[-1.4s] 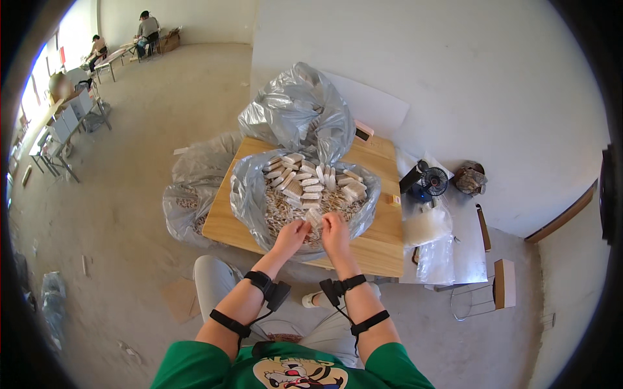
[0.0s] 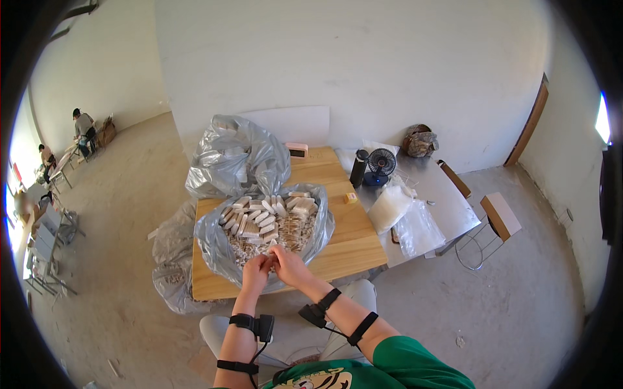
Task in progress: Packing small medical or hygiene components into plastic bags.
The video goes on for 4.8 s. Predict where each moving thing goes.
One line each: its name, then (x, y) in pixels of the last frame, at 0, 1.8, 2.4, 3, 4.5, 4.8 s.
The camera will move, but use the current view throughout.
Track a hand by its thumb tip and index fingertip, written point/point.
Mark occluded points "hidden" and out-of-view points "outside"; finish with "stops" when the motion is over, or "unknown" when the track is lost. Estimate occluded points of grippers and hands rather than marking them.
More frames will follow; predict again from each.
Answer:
small clear plastic bag: (270, 261) (270, 253) (267, 249) (270, 253) (270, 262) (345, 264)
small yellow paper label: hidden hidden (267, 249) (266, 252) (333, 229) (367, 242)
bundle of cotton swabs: hidden (267, 257) (268, 250) (278, 250) (288, 244) (288, 244)
left hand: (270, 260)/(268, 262) (265, 248)/(261, 249) (251, 244)/(249, 245) (250, 242)/(247, 251) (254, 249)/(256, 258) (338, 249)/(336, 256)
right hand: (275, 262)/(273, 251) (270, 242)/(271, 239) (282, 236)/(276, 246) (284, 237)/(289, 244) (336, 230)/(337, 228) (368, 241)/(371, 238)

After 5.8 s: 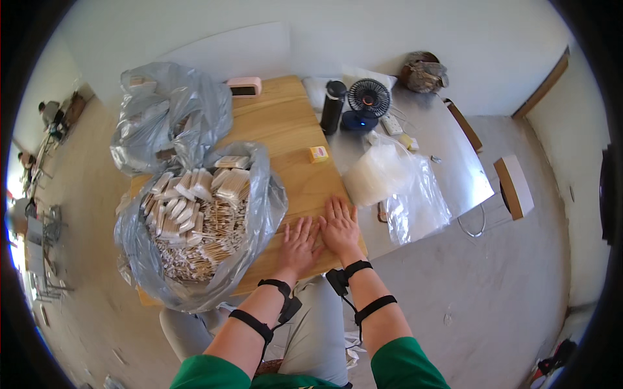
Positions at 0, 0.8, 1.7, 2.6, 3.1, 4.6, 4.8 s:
small clear plastic bag: hidden hidden hidden (197, 262) (204, 273) (199, 262) (202, 261)
left hand: (323, 246)/(317, 223) (324, 241)/(316, 220) (207, 242)/(202, 235) (191, 266)/(195, 270) (204, 270)/(205, 275) (188, 257)/(185, 256) (189, 256)/(189, 258)
right hand: (324, 218)/(332, 199) (331, 215)/(345, 196) (235, 232)/(231, 228) (207, 250)/(207, 236) (208, 275)/(198, 265) (195, 245)/(197, 241) (194, 243)/(197, 242)

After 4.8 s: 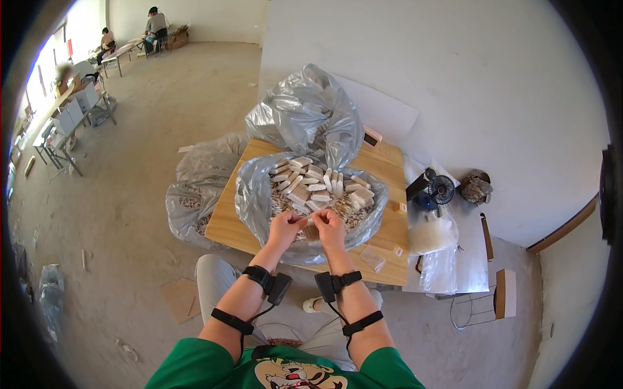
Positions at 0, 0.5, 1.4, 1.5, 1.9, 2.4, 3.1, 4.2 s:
small clear plastic bag: (311, 230) (310, 224) (288, 216) (286, 217) (301, 219) (305, 223) (366, 262) (374, 264)
small yellow paper label: hidden hidden (290, 216) (290, 216) (304, 224) (354, 239) (389, 252) (392, 253)
bundle of cotton swabs: (311, 232) (313, 226) (318, 222) (316, 224) (320, 223) stops
left hand: (305, 220)/(300, 222) (294, 211)/(291, 219) (274, 206)/(275, 209) (274, 205)/(274, 208) (293, 206)/(292, 204) (296, 209)/(297, 212) (362, 246)/(360, 246) (374, 263)/(374, 246)
right hand: (313, 215)/(314, 215) (325, 216)/(320, 221) (331, 212)/(331, 223) (329, 212)/(333, 220) (318, 219)/(311, 220) (361, 244)/(361, 241) (394, 254)/(394, 254) (397, 260)/(396, 259)

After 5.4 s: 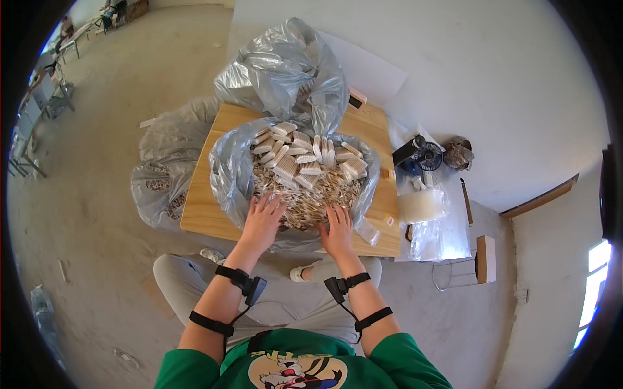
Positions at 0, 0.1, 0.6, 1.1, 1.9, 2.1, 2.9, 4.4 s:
small clear plastic bag: hidden hidden (348, 169) (344, 173) (309, 225) (306, 224) (296, 217) (300, 198)
bundle of cotton swabs: hidden hidden (348, 169) (344, 173) (308, 226) (306, 225) (295, 219) (299, 202)
left hand: (280, 222)/(283, 208) (289, 231)/(292, 216) (285, 248)/(290, 244) (314, 230)/(307, 226) (306, 209)/(303, 218) (283, 198)/(285, 201) (298, 212)/(293, 211) (300, 200)/(290, 194)
right hand: (322, 225)/(328, 207) (323, 227)/(327, 214) (343, 212)/(346, 203) (346, 180)/(349, 167) (315, 223)/(314, 215) (300, 221)/(296, 211) (299, 215)/(301, 206) (309, 192)/(308, 188)

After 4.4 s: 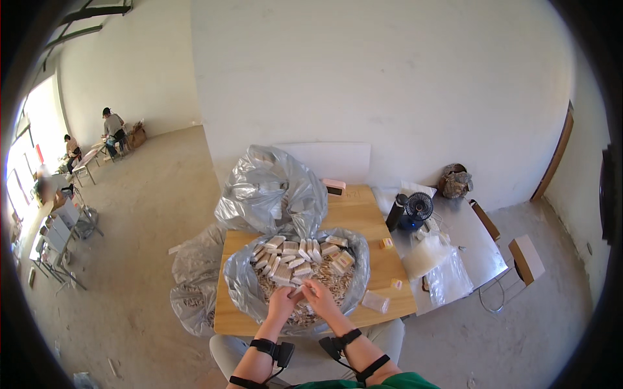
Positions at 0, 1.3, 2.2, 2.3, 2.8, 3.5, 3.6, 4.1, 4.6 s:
small clear plastic bag: (299, 294) (295, 288) (270, 289) (281, 288) (368, 307) (373, 304) (368, 300) (369, 305) (375, 302)
small yellow paper label: hidden (295, 289) (307, 296) (326, 287) (399, 285) stops
bundle of cotton swabs: (300, 297) (318, 282) (325, 280) stops
clear packet of cotton swabs: (344, 261) (344, 261) (344, 261) (344, 261) (344, 261) (344, 261) (344, 261) (340, 259) (334, 272)
left hand: (301, 295)/(293, 292) (278, 281)/(276, 287) (256, 282)/(256, 288) (264, 281)/(268, 289) (357, 291)/(357, 299) (364, 290)/(359, 295) (363, 291)/(359, 294) (335, 265)/(329, 259) (329, 279)/(321, 279)
right hand: (306, 287)/(305, 284) (325, 271)/(328, 277) (312, 297)/(310, 292) (333, 291)/(331, 285) (403, 287)/(405, 284) (389, 291)/(391, 289) (376, 297)/(378, 287) (360, 303)/(367, 288) (347, 278)/(355, 268)

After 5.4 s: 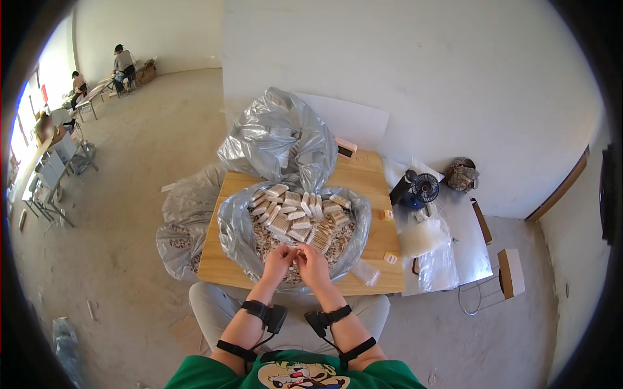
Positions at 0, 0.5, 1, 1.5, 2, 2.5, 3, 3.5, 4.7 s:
clear packet of cotton swabs: (295, 259) (294, 260) (297, 257) (302, 252) (304, 247) (302, 257) (303, 248) (305, 254) (302, 249)
left hand: (294, 250)/(292, 257) (298, 257)/(294, 261) (298, 258)/(292, 261) (302, 255)/(291, 246) (297, 246)/(289, 245) (298, 243)/(297, 245) (290, 239)/(289, 240) (294, 240)/(290, 246) (287, 239)/(285, 242)
right hand: (299, 256)/(299, 247) (302, 257)/(303, 248) (303, 259)/(306, 250) (314, 252)/(314, 247) (323, 243)/(326, 239) (307, 239)/(305, 241) (318, 244)/(313, 247) (320, 244)/(318, 249) (318, 238)/(319, 248)

